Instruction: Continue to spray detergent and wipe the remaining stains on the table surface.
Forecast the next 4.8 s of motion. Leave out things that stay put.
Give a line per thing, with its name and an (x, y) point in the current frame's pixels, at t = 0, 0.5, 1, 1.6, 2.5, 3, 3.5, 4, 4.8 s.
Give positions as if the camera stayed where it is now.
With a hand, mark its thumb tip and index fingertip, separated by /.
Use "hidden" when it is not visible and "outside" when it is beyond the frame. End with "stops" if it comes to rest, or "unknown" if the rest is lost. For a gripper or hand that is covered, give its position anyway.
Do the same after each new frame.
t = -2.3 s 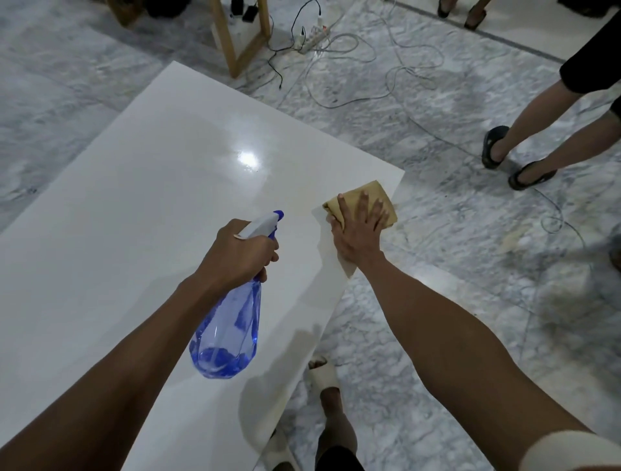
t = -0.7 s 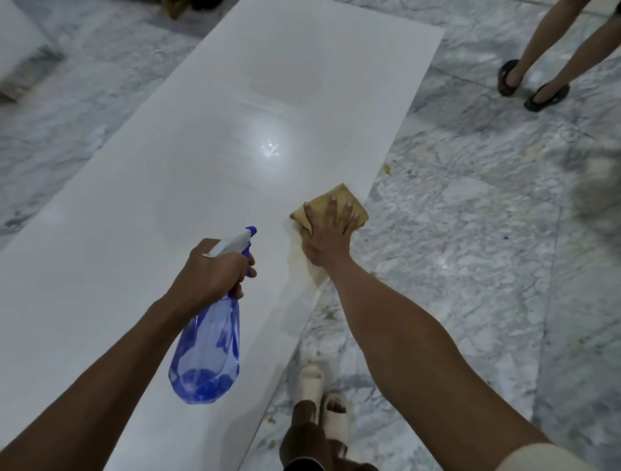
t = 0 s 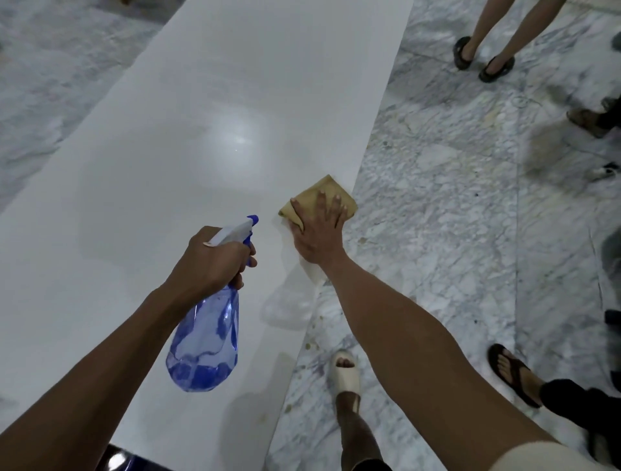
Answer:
blue spray bottle: (209, 320) outside outside outside (325, 359) (444, 101) outside outside outside
folded yellow cloth: (318, 204) (288, 302) (247, 415) outside (495, 269) (549, 49) outside outside outside
left hand: (243, 252)/(250, 254) (164, 404)/(181, 397) outside outside (422, 274)/(460, 250) (514, 19)/(515, 33) outside outside outside
right hand: (293, 222)/(297, 205) (254, 319)/(264, 294) (206, 445)/(217, 402) outside (537, 260)/(505, 240) (607, 21)/(558, 24) outside outside outside

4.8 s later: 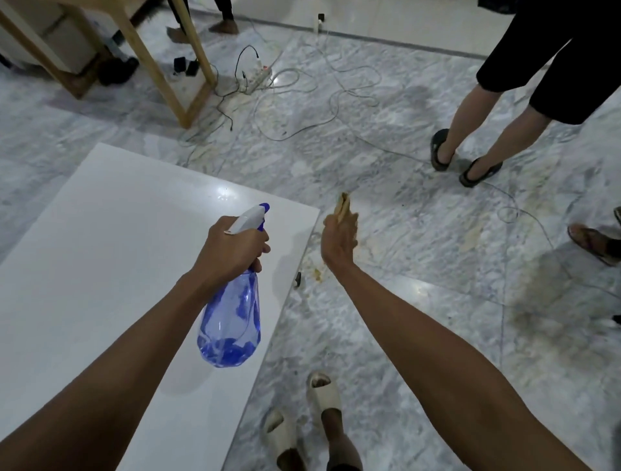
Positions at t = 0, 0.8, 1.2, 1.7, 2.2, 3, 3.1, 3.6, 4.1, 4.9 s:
blue spray bottle: (233, 303) (233, 319) (214, 361) outside outside outside outside outside outside hidden
folded yellow cloth: (342, 209) (298, 218) (290, 251) (265, 318) (228, 397) outside outside outside outside outside
left hand: (258, 239)/(262, 245) (259, 270)/(265, 272) (240, 310)/(251, 312) (204, 435)/(215, 409) outside outside outside outside outside outside
right hand: (329, 217)/(341, 207) (278, 238)/(280, 221) (262, 271)/(265, 250) (229, 343)/(236, 319) (193, 431)/(201, 397) outside outside outside outside outside

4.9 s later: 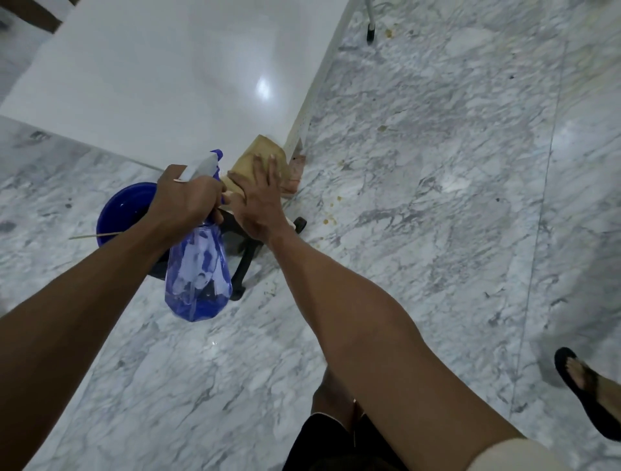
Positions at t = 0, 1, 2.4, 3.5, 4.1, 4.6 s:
blue spray bottle: (199, 253) outside outside outside outside (85, 3)
folded yellow cloth: (257, 167) outside outside (43, 7) (69, 70) (59, 62)
left hand: (210, 196)/(218, 196) outside outside outside outside (56, 10)/outside
right hand: (233, 195)/(233, 176) (26, 103)/(5, 134) outside outside/(59, 2) (48, 84)/(72, 63) (40, 57)/(71, 62)

